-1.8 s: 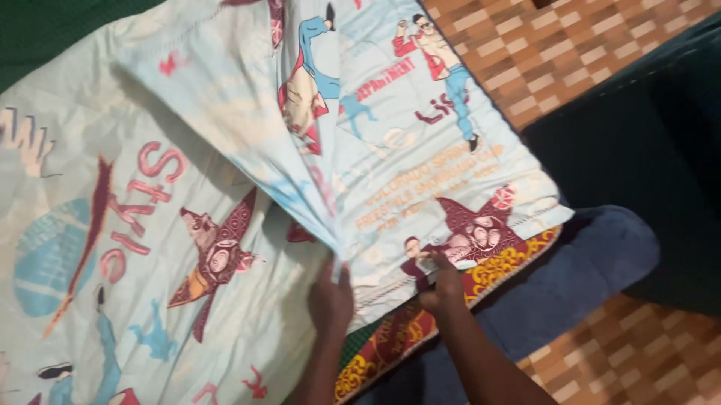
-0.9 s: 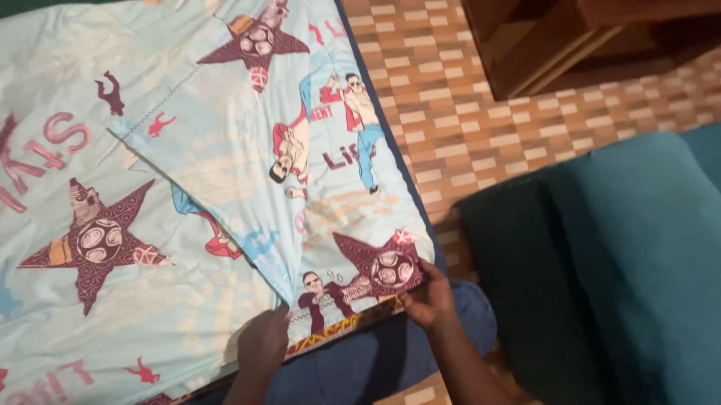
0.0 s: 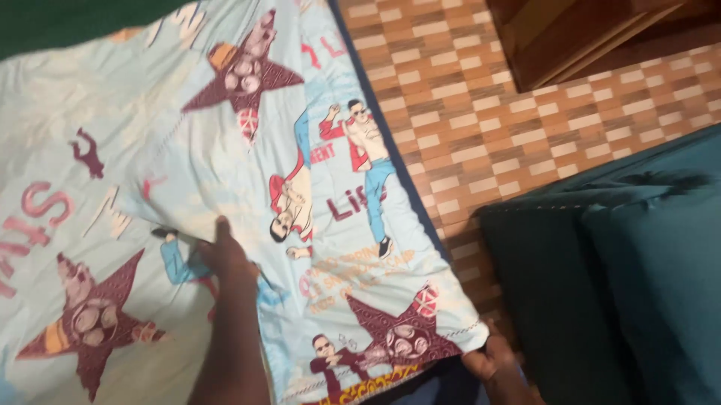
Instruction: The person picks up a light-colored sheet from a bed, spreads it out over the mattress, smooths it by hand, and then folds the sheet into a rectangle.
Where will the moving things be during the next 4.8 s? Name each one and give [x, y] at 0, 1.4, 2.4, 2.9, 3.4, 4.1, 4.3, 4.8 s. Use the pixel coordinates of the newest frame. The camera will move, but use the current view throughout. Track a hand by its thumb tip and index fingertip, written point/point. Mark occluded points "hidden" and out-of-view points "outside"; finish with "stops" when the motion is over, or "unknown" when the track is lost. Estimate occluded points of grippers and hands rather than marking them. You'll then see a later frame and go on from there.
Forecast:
light blue printed bed sheet: [203, 219] [208, 309] [145, 273] [182, 258] [191, 237] [174, 235] [190, 234] [194, 247]
left hand: [227, 217]/[219, 224] [495, 299]/[475, 274] [473, 224]/[433, 215] [463, 228]/[460, 237] [457, 214]/[448, 222] [473, 191]/[468, 191] [476, 192]/[473, 193] [504, 199]/[482, 186]
right hand: [488, 334]/[465, 322] [486, 260]/[461, 254] [445, 243]/[441, 242] [471, 217]/[457, 226] [480, 203]/[473, 221] [490, 199]/[470, 188] [481, 197]/[475, 201] [497, 198]/[485, 204]

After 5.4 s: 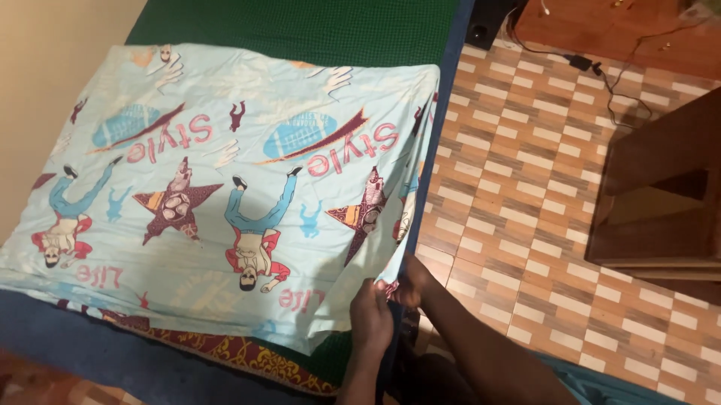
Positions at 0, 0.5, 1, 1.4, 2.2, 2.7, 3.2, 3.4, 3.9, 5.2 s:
light blue printed bed sheet: [231, 191] [203, 205] [218, 191] [225, 167] [246, 184] [273, 179] [316, 205] [341, 207] [341, 207] [327, 164]
left hand: [381, 280]/[384, 288] [392, 287]/[387, 291] [413, 275]/[401, 286] [332, 193]/[340, 210] [293, 267]/[304, 272] [392, 325]/[387, 342] [504, 360]/[476, 393] [509, 288]/[494, 299] [494, 167]/[487, 174] [464, 102]/[458, 94]
right hand: [401, 246]/[380, 265] [413, 226]/[394, 230] [405, 182]/[400, 196] [383, 109]/[373, 118] [403, 207]/[396, 212] [395, 213]/[399, 219] [481, 233]/[483, 238] [501, 177]/[497, 187] [463, 85]/[463, 89] [420, 51]/[422, 68]

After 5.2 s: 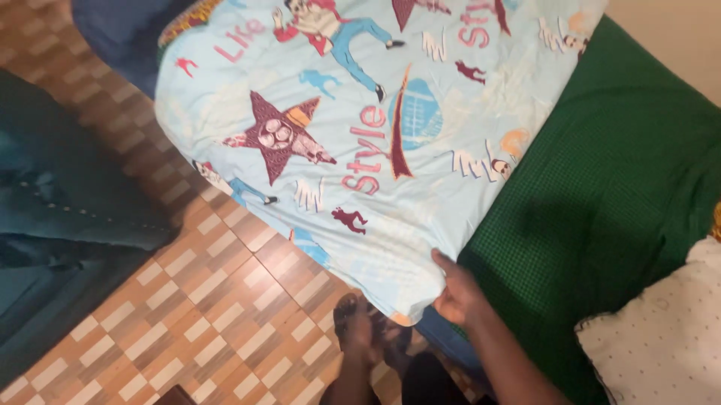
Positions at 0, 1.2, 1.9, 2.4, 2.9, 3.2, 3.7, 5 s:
light blue printed bed sheet: [366, 118] [420, 77] [371, 33] [337, 7] [304, 30] [367, 53] stops
left hand: [362, 295]/[380, 300] [419, 339]/[378, 325] [259, 196]/[267, 184] [144, 130]/[136, 135] [89, 125]/[78, 121] [82, 21]/[77, 14] outside outside
right hand: [433, 253]/[418, 256] [450, 256]/[449, 261] [332, 143]/[333, 153] [363, 67]/[360, 70] [198, 34]/[206, 37] [164, 24]/[165, 31] outside outside

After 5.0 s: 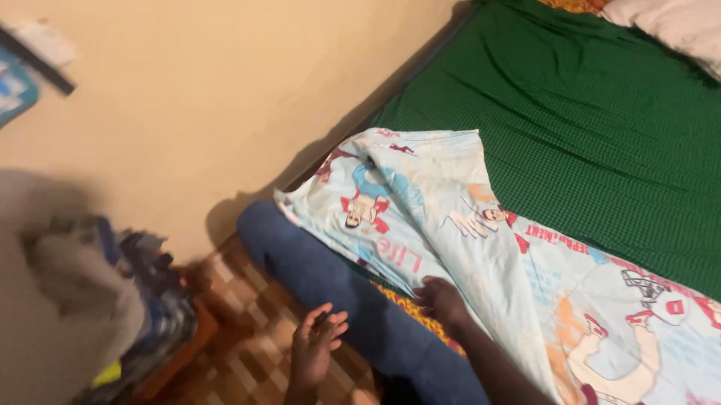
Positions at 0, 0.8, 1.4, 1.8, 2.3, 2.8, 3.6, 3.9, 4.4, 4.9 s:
light blue printed bed sheet: [496, 259] [496, 259] [450, 253] [421, 258] [428, 261] [430, 253] [451, 246] [479, 283] [465, 273] [463, 258]
left hand: [332, 318]/[329, 306] [331, 199]/[331, 203] [334, 106]/[351, 111] [308, 126]/[315, 123] [298, 177]/[295, 186] [309, 116]/[320, 135] [389, 92]/[387, 85] [415, 158]/[421, 143] [389, 163]/[385, 158] [381, 147]/[379, 152]
right hand: [426, 285]/[422, 281] [464, 175]/[473, 183] [334, 200]/[336, 182] [313, 206]/[319, 188] [284, 187]/[300, 184] [289, 170]/[299, 174] [352, 193]/[362, 178] [411, 281]/[419, 286] [336, 225]/[360, 227] [347, 224]/[365, 215]

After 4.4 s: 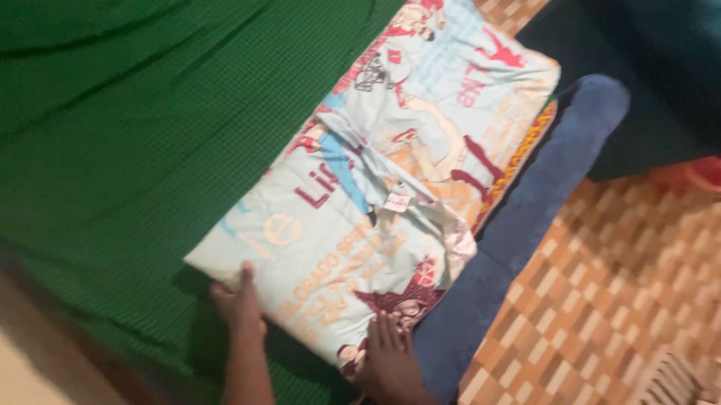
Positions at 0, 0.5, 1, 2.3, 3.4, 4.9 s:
light blue printed bed sheet: [383, 186] [367, 183] [369, 179] [410, 142] [392, 124] [361, 179]
left hand: [253, 266]/[230, 270] [231, 280]/[230, 282] [226, 275]/[231, 268] [398, 104]/[371, 104] [295, 124]/[281, 124] [402, 179]/[372, 163]
right hand: [365, 354]/[375, 316] [355, 335]/[348, 308] [372, 324]/[360, 287] [505, 107]/[505, 99] [416, 10]/[402, 15] [445, 139]/[436, 138]

